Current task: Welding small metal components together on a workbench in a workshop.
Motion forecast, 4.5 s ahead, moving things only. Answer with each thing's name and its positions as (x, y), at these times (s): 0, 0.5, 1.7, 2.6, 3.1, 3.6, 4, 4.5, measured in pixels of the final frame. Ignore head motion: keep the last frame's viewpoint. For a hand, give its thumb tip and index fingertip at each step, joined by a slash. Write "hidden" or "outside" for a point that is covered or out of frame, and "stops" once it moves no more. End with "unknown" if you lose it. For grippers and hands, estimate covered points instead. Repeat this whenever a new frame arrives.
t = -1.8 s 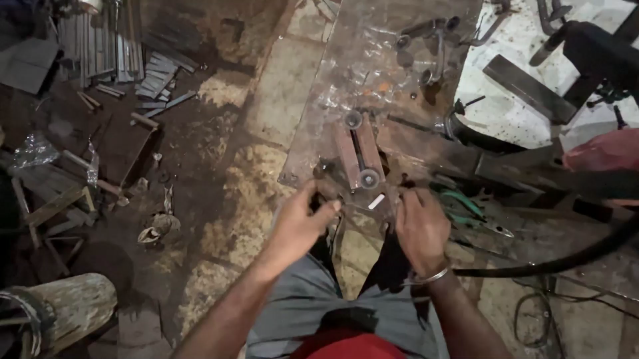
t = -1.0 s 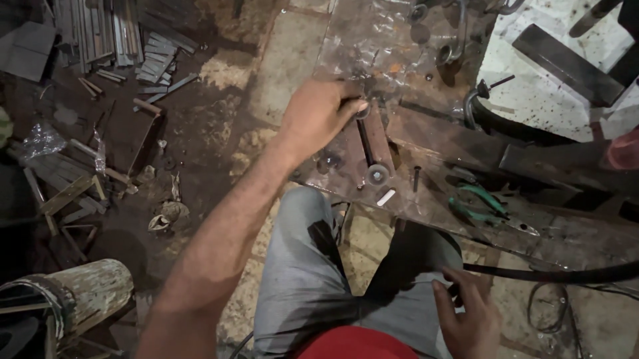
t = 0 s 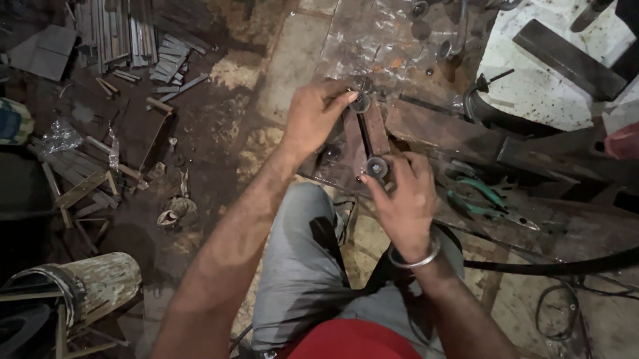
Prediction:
left hand: (353, 97)/(351, 86) (350, 93)/(343, 85) (357, 98)/(356, 91) (359, 94)/(359, 83) (362, 96)/(364, 86) (363, 97)/(366, 87) (367, 98)/(366, 87) (369, 99)/(368, 87)
right hand: (363, 177)/(385, 159) (358, 176)/(383, 151) (391, 271)/(407, 249) (395, 276)/(409, 252) (399, 276)/(411, 257) stops

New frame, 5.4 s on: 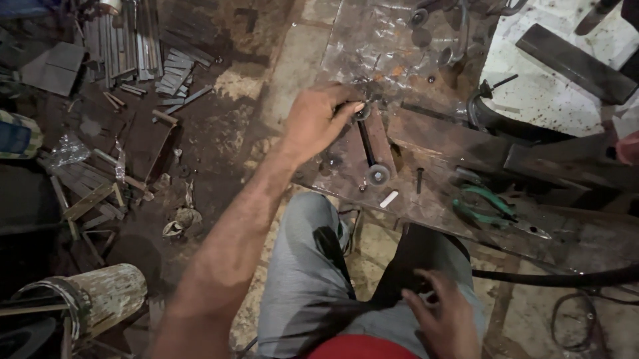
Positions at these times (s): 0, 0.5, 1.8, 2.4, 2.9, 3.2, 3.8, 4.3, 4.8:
black welding torch: (597, 14) (597, 14) outside (531, 194) (498, 183) (483, 180) (479, 177) stops
metal rod with round ends: (367, 143) (378, 142) (390, 144) (390, 144) stops
left hand: (361, 105)/(359, 97) (368, 106)/(368, 98) (383, 107)/(383, 100) stops
right hand: (406, 292)/(420, 269) outside outside (533, 219)/(548, 229) (507, 201)/(526, 222) (494, 195)/(514, 225) (486, 189)/(506, 219) stops

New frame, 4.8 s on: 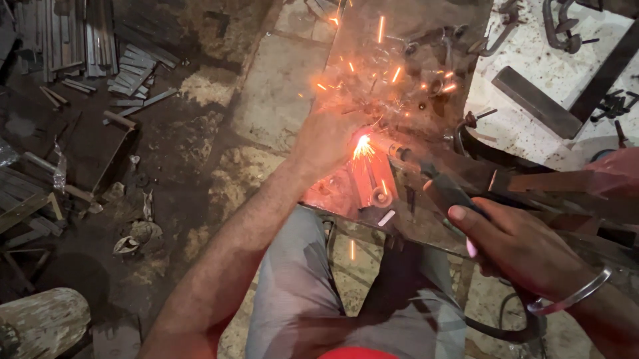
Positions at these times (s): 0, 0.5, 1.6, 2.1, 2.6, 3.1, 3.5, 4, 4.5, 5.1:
black welding torch: (450, 197) (465, 190) (466, 213) (456, 249) (460, 236) (476, 211) (467, 213) (461, 214) (461, 211) (461, 207)
metal rod with round ends: (371, 168) (373, 165) (371, 165) (369, 157) (371, 155) (400, 172) stops
left hand: (369, 131)/(369, 124) (367, 127)/(380, 117) (326, 159)/(325, 148) (370, 117)/(363, 111) (371, 112)/(360, 106) (476, 295)/(458, 225) (484, 311)/(452, 225) (478, 310)/(449, 223) (483, 309)/(451, 220) (479, 304)/(452, 216)
right hand: (457, 211)/(473, 239) (468, 212)/(478, 236) (476, 238)/(476, 244) (471, 291)/(457, 264) (468, 257)/(472, 258) (484, 240)/(495, 236) (505, 265)/(477, 230) (499, 269)/(469, 231) (488, 263)/(467, 228) (473, 235)/(478, 226)

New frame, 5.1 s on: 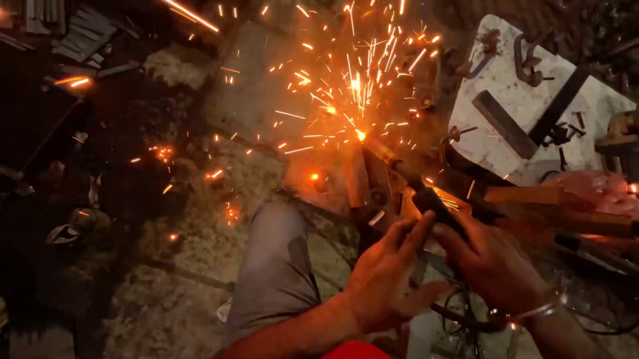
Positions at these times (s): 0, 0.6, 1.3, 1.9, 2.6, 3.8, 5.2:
black welding torch: (431, 204) (443, 212) (439, 210) (445, 203) (469, 263) (469, 295) (452, 293)
small dark bolt: (377, 193) (377, 193) (377, 193) (377, 193) (377, 193) hidden (348, 166)
left hand: (447, 292)/(427, 210) (459, 304)/(436, 220) (456, 296)/(434, 213) (463, 288)/(441, 206) (448, 330)/(428, 265) (432, 230)/(431, 221) (391, 189)/(393, 178)
right hand: (439, 231)/(442, 224) (467, 265)/(447, 232) (464, 260)/(447, 227) (448, 219)/(455, 236) (471, 287)/(471, 282) (470, 310)/(465, 296) (452, 308)/(450, 296)

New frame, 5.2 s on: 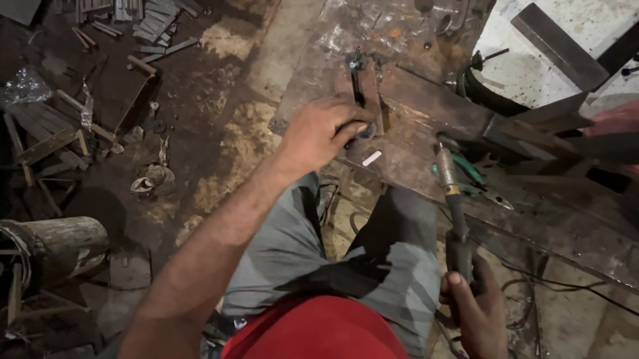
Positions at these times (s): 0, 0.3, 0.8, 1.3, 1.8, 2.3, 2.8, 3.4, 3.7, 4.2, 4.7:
black welding torch: (459, 255) (460, 256) (462, 255) (461, 254) (470, 256) (459, 227) (460, 226) (452, 219) (452, 215) (481, 249) (467, 256)
left hand: (365, 128)/(368, 116) (366, 128)/(368, 117) (368, 131)/(365, 122) (369, 132)/(367, 126) (370, 131)/(368, 121) (365, 129)/(366, 123) (361, 130)/(370, 121) (358, 133)/(371, 125) (363, 139)/(368, 124) (360, 125)/(367, 111) (310, 173)/(310, 162)
right hand: (453, 270)/(461, 260) (456, 272)/(462, 261) (457, 267)/(459, 258) (456, 267)/(460, 258) (471, 268)/(476, 274) (465, 252)/(475, 253) (472, 250)/(483, 260) (456, 240)/(460, 248) (467, 258)/(462, 241) (490, 272)/(497, 272) (468, 267)/(479, 265)

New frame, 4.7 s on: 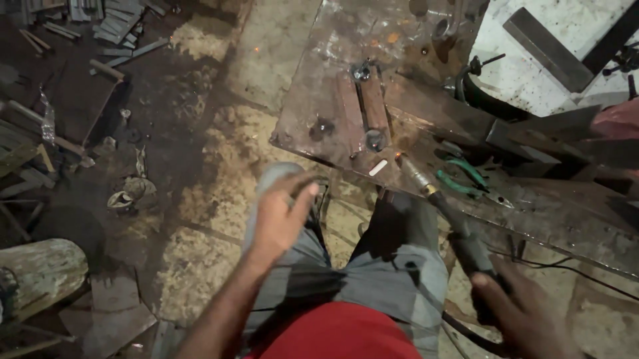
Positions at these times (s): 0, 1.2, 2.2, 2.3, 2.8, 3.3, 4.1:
black welding torch: (472, 257) (528, 333) (559, 321) (559, 311) (581, 294) stops
left hand: (314, 186)/(312, 174) (343, 188)/(335, 183) (328, 188)/(327, 181) (325, 189)/(323, 181) (334, 195)/(333, 188) (347, 199)/(349, 190) (321, 192)/(323, 183)
right hand: (475, 269)/(482, 265) (538, 337)/(511, 337) (575, 324)/(544, 319) (581, 316)/(545, 311) (485, 223)/(506, 212) (444, 187)/(464, 168) (362, 127)/(372, 123)

